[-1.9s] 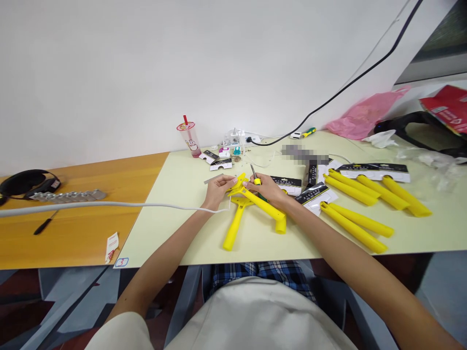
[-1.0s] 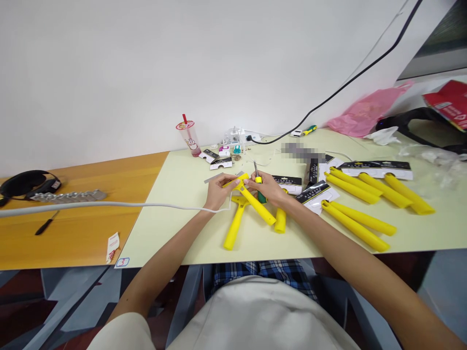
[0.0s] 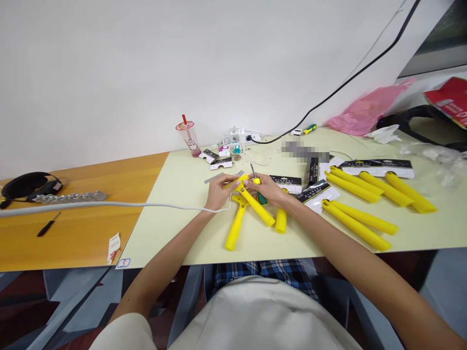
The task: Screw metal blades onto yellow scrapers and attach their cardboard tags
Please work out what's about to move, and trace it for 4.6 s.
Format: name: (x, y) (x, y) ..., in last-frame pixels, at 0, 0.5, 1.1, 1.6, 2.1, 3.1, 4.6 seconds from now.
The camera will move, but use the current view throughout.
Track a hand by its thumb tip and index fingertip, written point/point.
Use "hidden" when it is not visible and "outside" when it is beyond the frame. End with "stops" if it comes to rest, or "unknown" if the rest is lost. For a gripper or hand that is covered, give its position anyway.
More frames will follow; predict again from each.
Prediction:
yellow scraper: (252, 201) (255, 201) (260, 198) (261, 198) (261, 196) (262, 192) (262, 189)
green and yellow screwdriver: (258, 185) (257, 183) (256, 179) (256, 180) (258, 177) (262, 173) (265, 171)
left hand: (241, 182)/(239, 179) (242, 182)/(240, 177) (244, 184)/(244, 180) (244, 184)/(243, 179) (235, 176)/(232, 171) (233, 176)/(229, 171) (232, 174)/(232, 178)
right hand: (239, 184)/(247, 182) (239, 183)/(246, 184) (238, 181)/(246, 185) (238, 181)/(245, 185) (241, 176)/(249, 180) (245, 171)/(253, 174) (247, 167)/(256, 171)

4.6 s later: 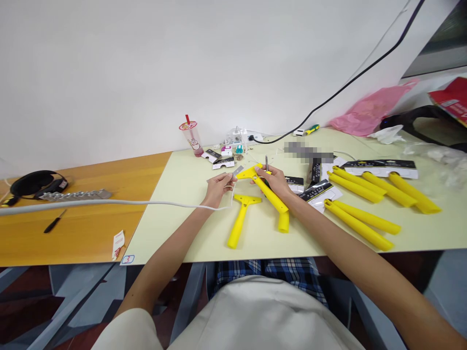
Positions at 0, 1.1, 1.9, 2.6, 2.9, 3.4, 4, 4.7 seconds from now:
green and yellow screwdriver: (267, 170) (264, 173) (261, 177) stops
right hand: (250, 166)/(258, 170) (247, 174)/(254, 175) (244, 178)/(249, 178) (243, 181)/(250, 182) (243, 180)/(251, 182) (245, 176)/(253, 180) (243, 179)/(247, 182) (244, 179)/(249, 183)

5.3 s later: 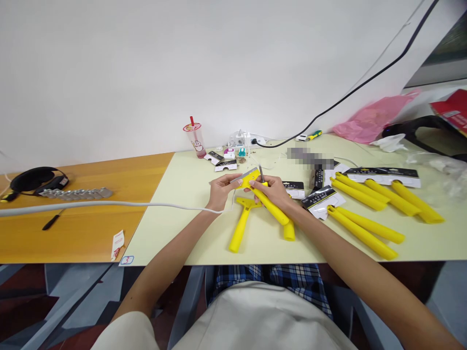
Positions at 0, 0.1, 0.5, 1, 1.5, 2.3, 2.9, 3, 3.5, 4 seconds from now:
yellow scraper: (265, 200) (265, 200) (265, 200) (266, 200) (265, 200) (287, 182) (286, 186) stops
metal scraper blade: (248, 173) (248, 173) (248, 174) (247, 172) (248, 173) (273, 158) (273, 161) stops
green and yellow screwdriver: (263, 182) (264, 181) (264, 182) (266, 180) (264, 181) (289, 164) (288, 167) stops
left hand: (243, 181)/(241, 175) (243, 180)/(241, 175) (244, 181)/(242, 176) (236, 174)/(240, 173) (244, 180)/(243, 174) (233, 175)/(233, 177) (259, 186)/(256, 183) (260, 186)/(256, 183) (253, 171)/(248, 171) (265, 166)/(262, 167)
right hand: (248, 183)/(255, 187) (248, 183)/(254, 186) (248, 183)/(253, 186) (250, 180)/(254, 184) (248, 183)/(253, 186) (275, 162)/(278, 168) (273, 165)/(277, 171) (273, 165)/(276, 171) stops

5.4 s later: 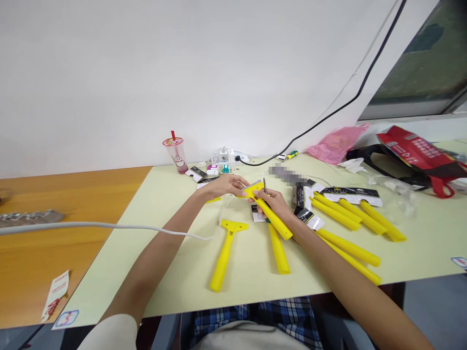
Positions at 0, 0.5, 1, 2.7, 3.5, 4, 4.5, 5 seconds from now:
yellow scraper: (269, 212) (268, 212) (268, 214) (271, 207) (287, 193) (286, 195) (276, 204) (265, 215)
metal scraper blade: (252, 185) (251, 186) (248, 189) (257, 180) (287, 168) (283, 169) (263, 176) (244, 190)
green and yellow screwdriver: (266, 191) (265, 192) (263, 195) (272, 186) (299, 181) (289, 182) (279, 182) (263, 195)
left hand: (246, 196)/(250, 188) (245, 199)/(247, 193) (244, 203)/(247, 196) (222, 186)/(226, 184) (246, 178)/(248, 177) (257, 182)/(257, 181) (235, 173)/(232, 173) (256, 186)/(253, 187)
right hand: (251, 192)/(257, 197) (250, 193)/(256, 198) (248, 198)/(254, 200) (257, 185)/(263, 192) (285, 172)/(287, 179) (282, 171)/(285, 180) (264, 179)/(267, 188) (248, 195)/(250, 199)

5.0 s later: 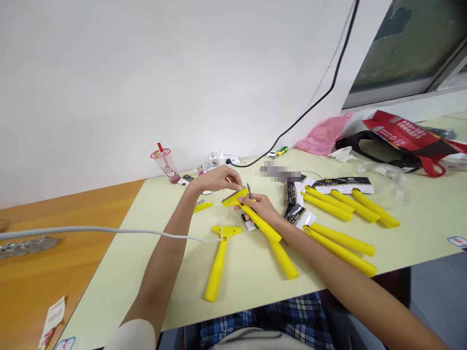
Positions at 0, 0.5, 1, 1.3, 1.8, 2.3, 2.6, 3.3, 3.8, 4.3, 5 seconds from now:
left hand: (243, 189)/(241, 190) (248, 196)/(246, 194) (247, 199)/(244, 192) (245, 200)/(243, 192) (243, 201)/(243, 192) (245, 199)/(244, 192) (244, 197)/(243, 192) (244, 197)/(242, 195) (244, 193)/(244, 187) stops

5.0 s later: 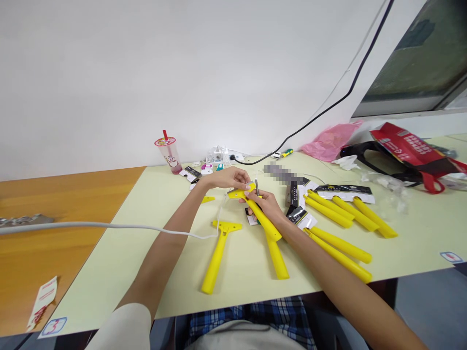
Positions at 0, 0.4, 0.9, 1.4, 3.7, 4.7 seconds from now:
yellow scraper: (259, 214) (265, 205) (271, 201) (271, 202) (264, 188) (191, 172)
metal scraper blade: (236, 190) (255, 176) hidden hidden (269, 163) (196, 139)
green and yellow screwdriver: (258, 193) (269, 187) (279, 184) (277, 185) (278, 188) hidden
left hand: (251, 191)/(249, 187) (254, 174)/(253, 170) (280, 195)/(266, 177) (284, 196)/(268, 177) (272, 188)/(268, 165) (198, 177)/(185, 141)
right hand: (243, 193)/(249, 197) (254, 182)/(258, 189) (267, 178)/(269, 185) (268, 179)/(268, 185) (276, 172)/(267, 177) unknown

